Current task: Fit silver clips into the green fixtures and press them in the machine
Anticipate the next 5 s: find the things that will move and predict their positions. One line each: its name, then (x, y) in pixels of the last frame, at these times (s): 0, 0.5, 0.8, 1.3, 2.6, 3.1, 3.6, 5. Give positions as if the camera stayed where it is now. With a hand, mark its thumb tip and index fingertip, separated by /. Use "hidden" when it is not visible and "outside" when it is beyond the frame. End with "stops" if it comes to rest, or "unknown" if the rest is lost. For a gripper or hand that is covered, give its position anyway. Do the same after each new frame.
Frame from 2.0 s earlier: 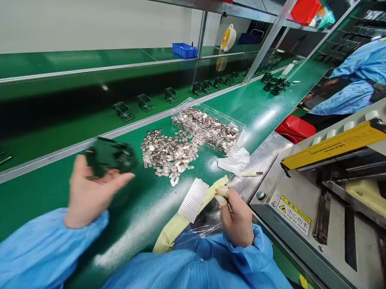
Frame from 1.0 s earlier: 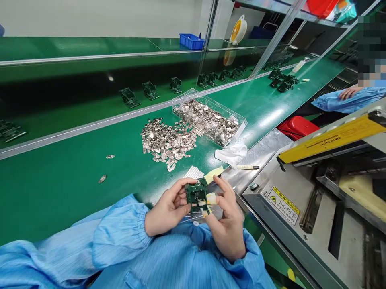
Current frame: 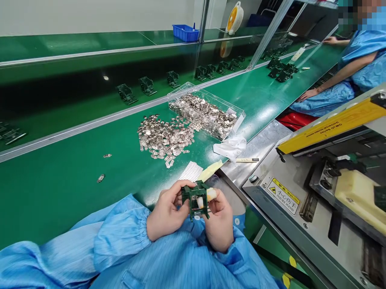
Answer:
green plastic fixture: (196, 199) (183, 175) (194, 163) (196, 167) (204, 181) (211, 188) outside hidden
green plastic fixture: hidden outside outside outside outside outside outside (255, 204)
ribbed silver sheet: (191, 173) (191, 173) (190, 193) (189, 174) stops
left hand: (194, 202)/(196, 189) (189, 183)/(181, 171) (200, 170)/(191, 161) (198, 172)/(192, 159) (199, 186)/(198, 173) (210, 196)/(206, 180) (359, 267)/(376, 231) (260, 216)/(267, 201)
right hand: (196, 199)/(204, 200) (211, 198)/(210, 192) (198, 190)/(198, 191) (207, 189)/(202, 192) (203, 182)/(206, 175) (210, 188)/(217, 180) outside unknown

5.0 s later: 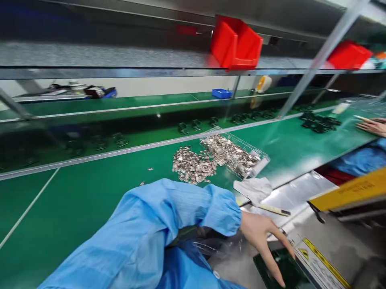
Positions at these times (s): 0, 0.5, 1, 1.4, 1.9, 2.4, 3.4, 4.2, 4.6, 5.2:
green plastic fixture: (280, 270) (204, 141) (161, 129) (169, 129) stops
green plastic fixture: (119, 140) (119, 140) (119, 140) (119, 140) (120, 135) (155, 154) (193, 194) (195, 205) (205, 197) (204, 173)
ribbed silver sheet: (207, 203) (207, 203) (207, 203) (207, 203) (207, 203) (207, 203) (207, 203) (207, 203) (207, 203) (210, 216)
left hand: (280, 279)/(292, 263) (195, 148)/(197, 132) (162, 132)/(155, 125) (121, 149)/(115, 145) (130, 144)/(116, 134) (161, 163)/(155, 153) (192, 201)/(193, 190) (199, 214)/(197, 202) (206, 203)/(202, 192) (207, 184)/(203, 178)

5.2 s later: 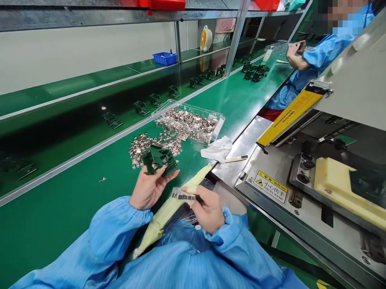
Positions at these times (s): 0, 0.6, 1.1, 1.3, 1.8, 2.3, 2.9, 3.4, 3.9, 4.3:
green plastic fixture: hidden (378, 200) (378, 200) (378, 200) (378, 200) (378, 200) (378, 200) (378, 200) (378, 200) outside
green plastic fixture: (159, 160) (188, 175) (190, 175) (190, 175) (187, 174) (181, 177) (187, 182) (188, 186) (319, 245) outside
ribbed silver sheet: (184, 195) (188, 199) (187, 197) (187, 197) (177, 181) stops
left hand: (170, 167)/(165, 163) (190, 176)/(187, 168) (194, 178)/(191, 169) (192, 178)/(191, 169) (191, 177)/(188, 168) (185, 180)/(184, 170) (184, 186)/(187, 175) (187, 189)/(187, 176) (298, 228)/(312, 190) outside
right hand: (191, 198)/(183, 193) (200, 202)/(194, 206) (193, 204)/(191, 212) (194, 209)/(195, 215) (207, 208)/(201, 203) (203, 192)/(201, 191) (191, 185)/(191, 186) (197, 189)/(201, 178) (367, 275)/outside outside

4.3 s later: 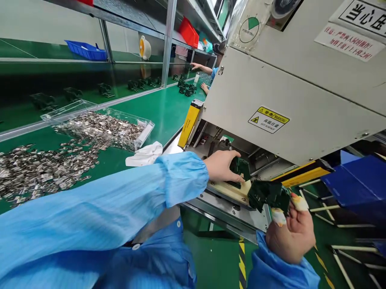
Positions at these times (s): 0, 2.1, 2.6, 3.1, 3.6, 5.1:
green plastic fixture: (239, 168) outside outside stops
left hand: (246, 181)/(242, 156) outside unknown

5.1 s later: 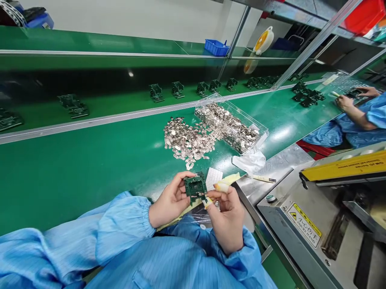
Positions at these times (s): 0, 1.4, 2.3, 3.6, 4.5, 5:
green plastic fixture: (195, 188) (209, 207) (231, 181) (226, 183) (236, 198) (269, 220)
ribbed silver sheet: (213, 179) (213, 179) (211, 197) (215, 179) stops
left hand: (197, 199)/(195, 178) (206, 211)/(209, 197) (228, 185)/(229, 174) (221, 185)/(224, 174) (222, 198)/(228, 188) (263, 221)/(262, 205)
right hand: (206, 199)/(213, 189) (208, 208)/(217, 202) (218, 203)/(212, 213) (225, 189)/(224, 187) (235, 198)/(238, 197) (267, 236)/(283, 206)

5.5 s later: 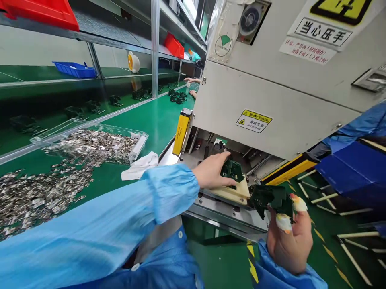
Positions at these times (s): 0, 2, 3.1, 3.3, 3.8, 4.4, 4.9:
green plastic fixture: (232, 170) outside outside stops
green plastic fixture: hidden hidden hidden outside (53, 227) (58, 234) (53, 246)
left hand: (236, 185)/(232, 155) outside outside outside (68, 238)/(60, 213) (70, 237)/(72, 223) (74, 247)/(74, 230)

